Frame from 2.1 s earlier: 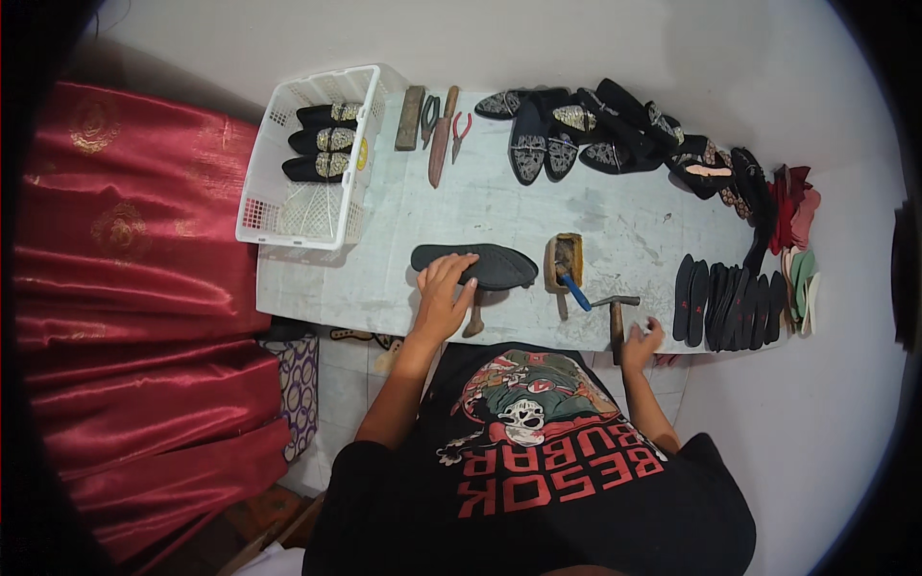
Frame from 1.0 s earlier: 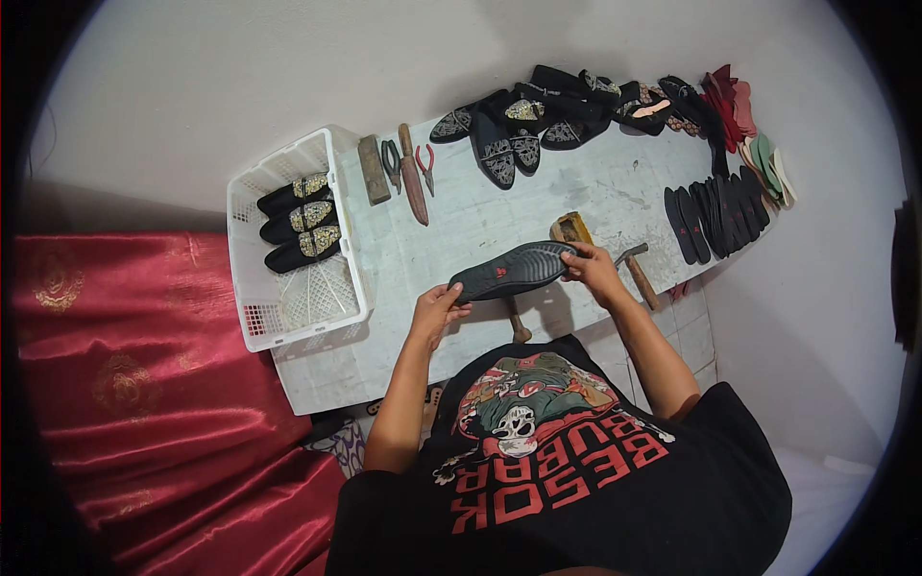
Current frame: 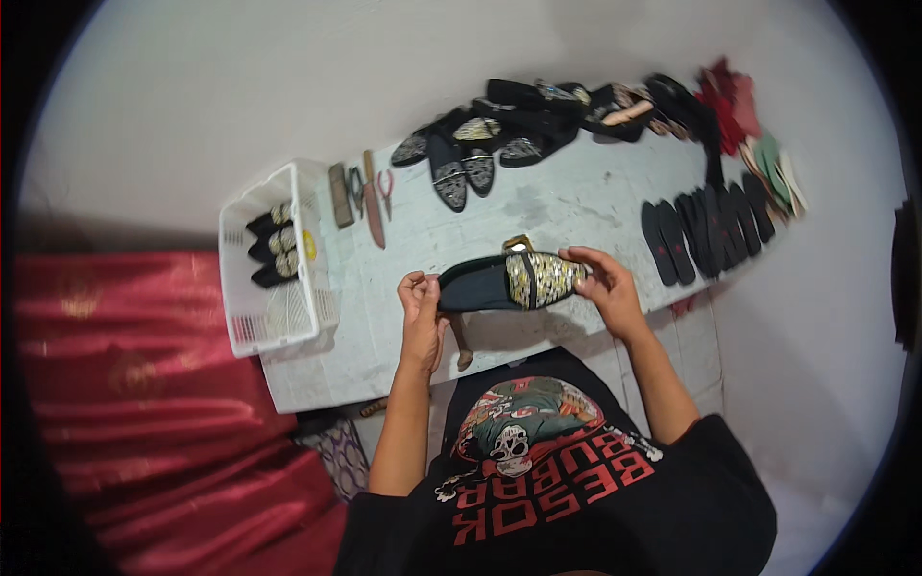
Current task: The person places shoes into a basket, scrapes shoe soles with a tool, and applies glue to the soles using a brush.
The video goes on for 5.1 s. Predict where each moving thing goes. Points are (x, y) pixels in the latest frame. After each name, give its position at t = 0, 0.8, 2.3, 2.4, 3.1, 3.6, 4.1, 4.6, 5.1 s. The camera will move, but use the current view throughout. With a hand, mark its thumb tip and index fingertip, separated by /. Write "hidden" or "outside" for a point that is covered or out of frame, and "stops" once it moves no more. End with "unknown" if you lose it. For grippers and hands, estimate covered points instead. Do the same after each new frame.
black loafer with gold embroidery and rubber sole: (510, 282) (449, 379) (316, 284) (312, 289) (309, 289) (298, 293) (300, 290) (278, 289) (279, 286)
left hand: (428, 283)/(423, 274) (396, 416)/(406, 389) (284, 287)/(289, 293) (283, 290)/(290, 298) (289, 293)/(278, 293) (296, 314)/(269, 283) (296, 313)/(291, 307) (279, 319)/(276, 309) (277, 309)/(278, 304)
right hand: (577, 287)/(571, 253) (496, 352)/(466, 333) (339, 271)/(344, 255) (335, 277)/(339, 259) (333, 294)/(328, 271) (328, 294)/(319, 274) (334, 320)/(334, 308) (302, 313)/(302, 305) (307, 306)/(305, 303)

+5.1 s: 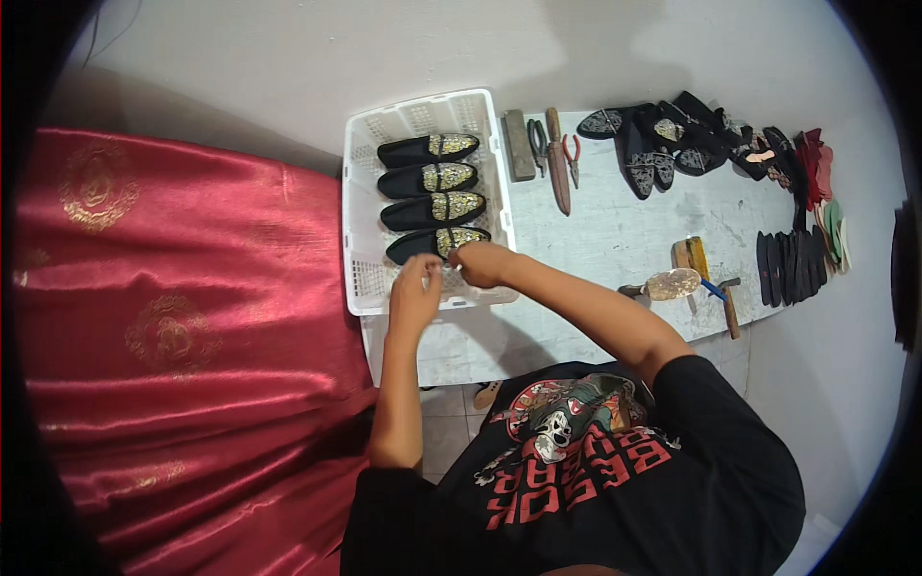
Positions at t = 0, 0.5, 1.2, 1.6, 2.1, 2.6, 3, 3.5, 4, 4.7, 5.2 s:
black loafer with unsoled peach bottom: (684, 135) (684, 135) (684, 135) (684, 135) (684, 135) (684, 135) (684, 135) (684, 135) (657, 130) (694, 116) (745, 226)
left hand: (436, 274)/(434, 268) (422, 265)/(409, 254) (557, 345)/(558, 344) (580, 302)/(586, 299) (655, 368)/(656, 363) (667, 379)/(660, 375) (656, 362)/(653, 355) (666, 346)/(663, 336) (668, 391)/(660, 382) (693, 343)/(685, 333) (724, 204)/(711, 190)
right hand: (465, 274)/(456, 270) (469, 264)/(458, 250) (561, 361)/(554, 354) (629, 366)/(619, 356) (699, 382)/(695, 370) (707, 379)/(702, 365) (710, 373)/(706, 362) (717, 257)/(712, 251) (637, 137)/(644, 123) (693, 108)/(687, 108) (731, 196)/(718, 198)

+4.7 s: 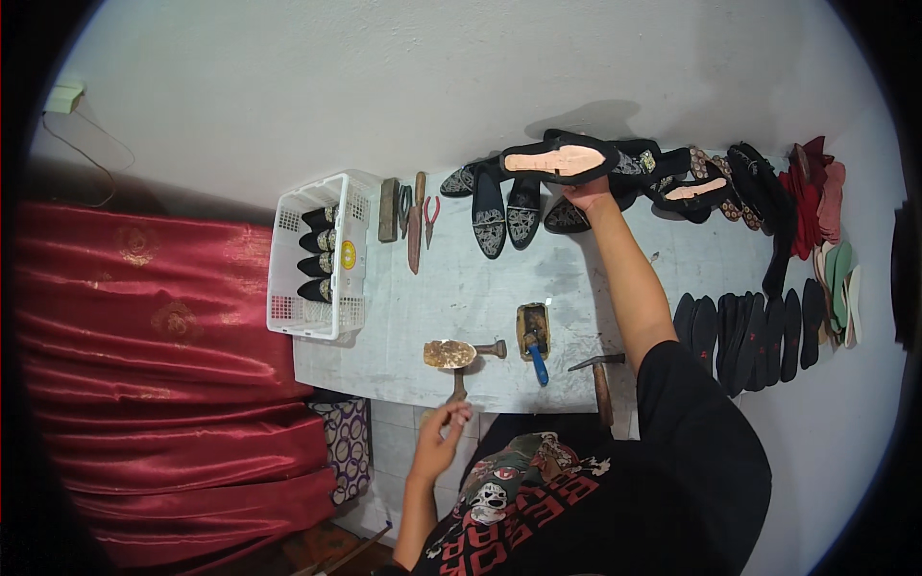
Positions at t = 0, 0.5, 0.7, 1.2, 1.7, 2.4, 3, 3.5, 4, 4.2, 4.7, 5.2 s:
black loafer with unsoled peach bottom: (559, 160) (515, 314) (494, 312) (460, 357) (455, 351) (430, 352) stops
black rubber sole: hidden hidden hidden hidden hidden hidden hidden (703, 344) (703, 344) (694, 336) (700, 338) (651, 402)
left hand: (461, 421)/(463, 409) (463, 287)/(469, 268) (447, 280)/(457, 283) (426, 323)/(440, 326) (423, 324)/(432, 325) (389, 337)/(398, 327) (402, 347)/(410, 341) (387, 358)/(406, 355) (463, 409)/(464, 420) (506, 422)/(508, 432) (624, 406)/(628, 398) (663, 390)/(654, 356)
right hand: (576, 147)/(558, 150) (575, 263)/(537, 268) (616, 287)/(541, 278) (545, 333)/(507, 324) (533, 332)/(497, 333) (477, 351)/(486, 332) (464, 350)/(480, 331) (457, 368)/(487, 338) (650, 397)/(656, 395) (680, 371)/(699, 358) (693, 369)/(713, 352) (645, 420)/(650, 395)

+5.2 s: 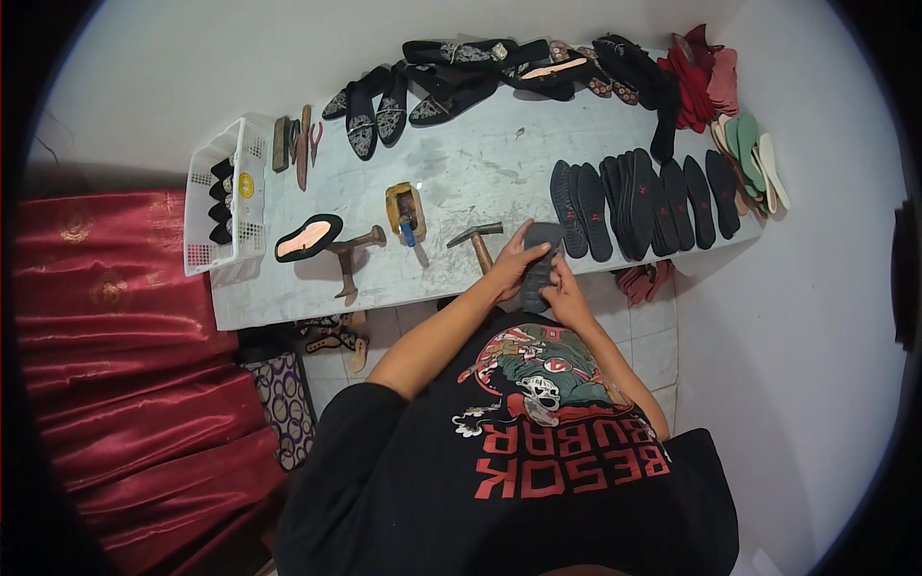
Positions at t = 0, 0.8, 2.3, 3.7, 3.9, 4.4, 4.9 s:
black rubber sole: (540, 266) (410, 302) (382, 293) (392, 248) (389, 248) (394, 256) (374, 295)
blue-handled glue brush: (406, 229) (406, 229) (407, 196) (368, 206) (362, 210) (359, 218) (396, 185)
left hand: (547, 248)/(536, 222) (396, 297)/(431, 294) (370, 289)/(398, 283) (372, 241)/(402, 237) (372, 244)/(400, 237) (376, 251)/(406, 240) (359, 288)/(386, 276)
right hand: (540, 289)/(539, 261) (461, 252)/(454, 235) (405, 195)/(414, 193) (377, 225)/(381, 211) (374, 226)/(377, 211) (369, 226)/(371, 212) (394, 185)/(409, 182)

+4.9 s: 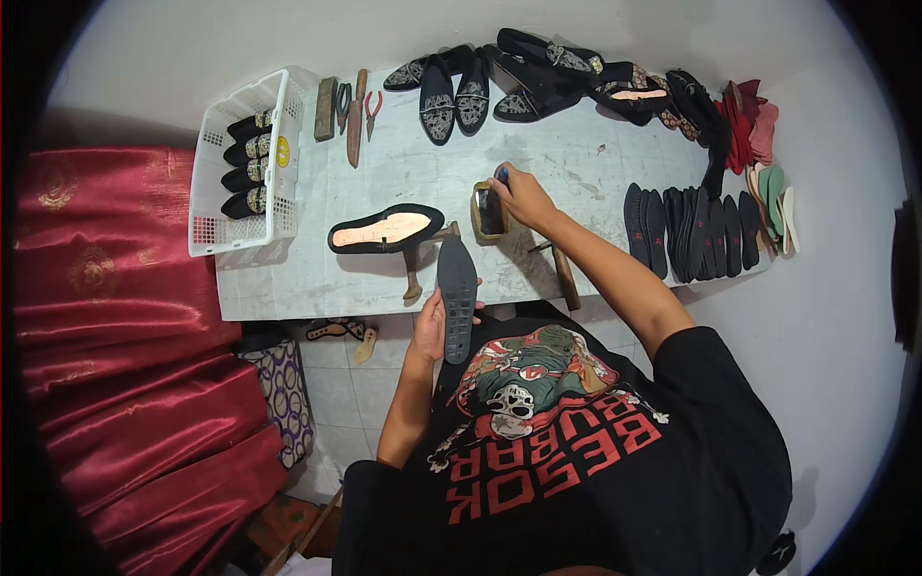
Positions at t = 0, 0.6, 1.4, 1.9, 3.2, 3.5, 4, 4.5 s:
black rubber sole: (458, 298) (474, 278) (511, 244) (508, 222) (492, 192) (504, 199) (514, 209) (514, 212)
blue-handled glue brush: (498, 181) (528, 176) (560, 183) (560, 159) (540, 209) (574, 157) (582, 171) (590, 189)
left hand: (438, 288)/(467, 276) (457, 269)/(485, 258) (486, 217)/(527, 219) (477, 195)/(526, 201) (457, 163)/(510, 160) (469, 168)/(525, 165) (485, 180)/(533, 176) (484, 181)/(534, 176)
right hand: (492, 180)/(503, 179) (520, 175)/(528, 177) (544, 191)/(548, 180) (549, 167)/(551, 161) (532, 206)/(535, 196) (570, 156)/(570, 151) (575, 169)/(579, 163) (582, 188)/(585, 180)

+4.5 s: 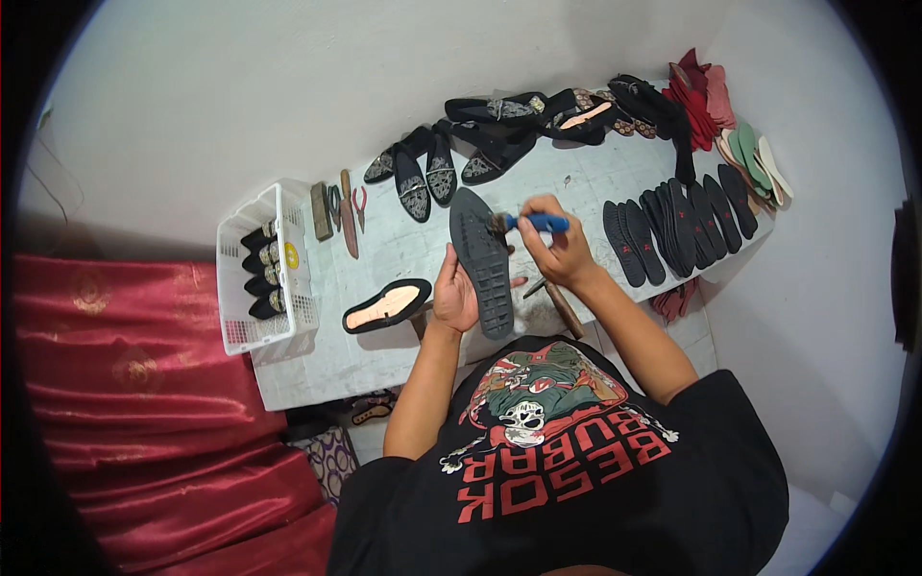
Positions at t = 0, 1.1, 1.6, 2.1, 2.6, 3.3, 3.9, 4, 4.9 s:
black rubber sole: (483, 264) (489, 248) (451, 222) (452, 213) (470, 210) (478, 218) (487, 218) (481, 218) (508, 234)
blue-handled glue brush: (529, 223) (506, 201) (502, 263) (503, 284) (542, 216) (534, 249) (544, 221) (546, 237) (538, 171)
left hand: (449, 244)/(491, 227) (457, 243)/(495, 229) (419, 217)/(465, 197) (410, 204)/(455, 181) (430, 198)/(477, 180) (440, 205)/(481, 187) (449, 207)/(491, 191) (445, 206)/(487, 190) (474, 218)/(518, 210)
right hand: (520, 224)/(522, 217) (498, 211)/(502, 196) (492, 274)/(494, 258) (499, 298)/(504, 278) (529, 221)/(533, 215) (514, 246)/(533, 239) (522, 223)/(539, 223) (525, 235)/(540, 235) (521, 181)/(528, 175)

